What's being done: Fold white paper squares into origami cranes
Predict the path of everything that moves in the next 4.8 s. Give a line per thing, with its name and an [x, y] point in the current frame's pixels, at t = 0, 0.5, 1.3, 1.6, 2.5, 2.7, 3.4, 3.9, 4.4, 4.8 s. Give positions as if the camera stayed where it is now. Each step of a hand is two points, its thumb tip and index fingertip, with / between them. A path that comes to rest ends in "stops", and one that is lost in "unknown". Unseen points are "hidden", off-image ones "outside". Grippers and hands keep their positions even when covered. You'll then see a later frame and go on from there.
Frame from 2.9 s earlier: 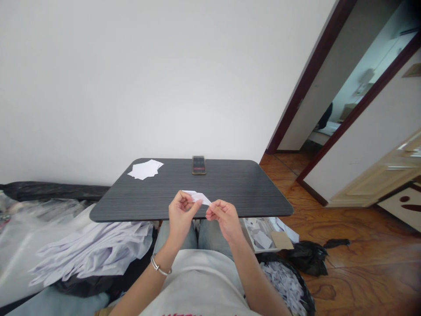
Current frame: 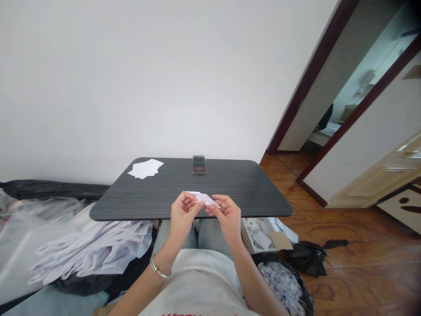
partly folded white paper crane: [204, 198] [206, 200] [208, 202] [207, 203] [205, 205] [205, 205] [205, 206] [207, 202] [208, 204] [210, 208]
left hand: [205, 203]/[195, 203] [205, 203]/[198, 202] [204, 203]/[203, 202] [205, 207]/[202, 203] [201, 204]/[200, 201] [199, 203]/[200, 200] [199, 201]/[201, 199] [206, 206]/[204, 192] [204, 204]/[203, 198] [207, 205]/[205, 201]
right hand: [210, 204]/[211, 199] [210, 203]/[210, 210] [206, 206]/[207, 209] [205, 208]/[206, 213] [208, 219]/[199, 212] [210, 220]/[200, 213] [211, 206]/[204, 211] [208, 204]/[210, 210] [211, 210]/[210, 202] [209, 213]/[207, 214]

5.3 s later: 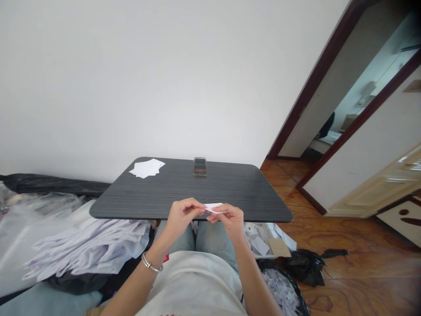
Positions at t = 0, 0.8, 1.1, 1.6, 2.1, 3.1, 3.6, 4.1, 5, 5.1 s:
right hand: [212, 212]/[212, 211] [210, 214]/[214, 212] [209, 213]/[212, 211] [210, 213]/[213, 211] [211, 208]/[212, 209] [215, 204]/[214, 208] stops

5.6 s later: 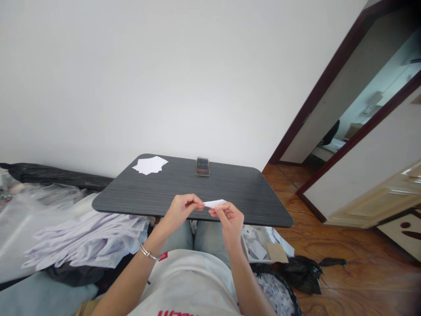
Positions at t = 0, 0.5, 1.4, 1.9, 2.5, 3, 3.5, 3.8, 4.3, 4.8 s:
left hand: [200, 205]/[202, 209] [209, 208]/[209, 204] [209, 204]/[209, 207] stops

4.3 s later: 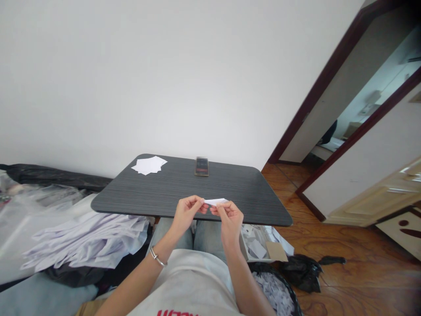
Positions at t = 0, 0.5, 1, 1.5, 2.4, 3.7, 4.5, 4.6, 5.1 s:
left hand: [207, 200]/[207, 205] [208, 202]/[208, 208] [207, 202]/[204, 205] [204, 200]/[203, 207] [205, 204]/[204, 202] [208, 205]/[206, 203] [207, 205]/[206, 203] [207, 206]/[207, 202] [208, 209]/[205, 200]
right hand: [217, 203]/[218, 208] [216, 203]/[217, 209] [216, 205]/[216, 209] [213, 210]/[213, 212] [214, 205]/[216, 210] [213, 205]/[214, 210] [208, 207]/[211, 212] stops

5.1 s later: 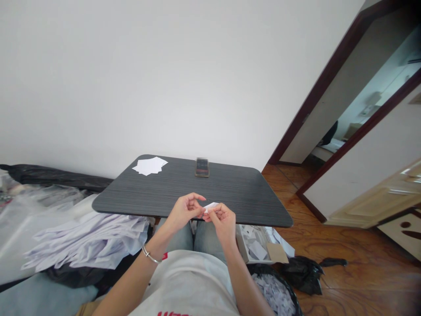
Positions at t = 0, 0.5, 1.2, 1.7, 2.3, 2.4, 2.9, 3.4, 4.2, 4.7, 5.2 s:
left hand: [208, 210]/[205, 201] [206, 204]/[201, 195] [207, 207]/[203, 198] [207, 207]/[203, 199] [211, 214]/[204, 215] [210, 213]/[205, 215] [206, 215]/[207, 216] [202, 221]/[209, 214] [206, 212]/[204, 215] stops

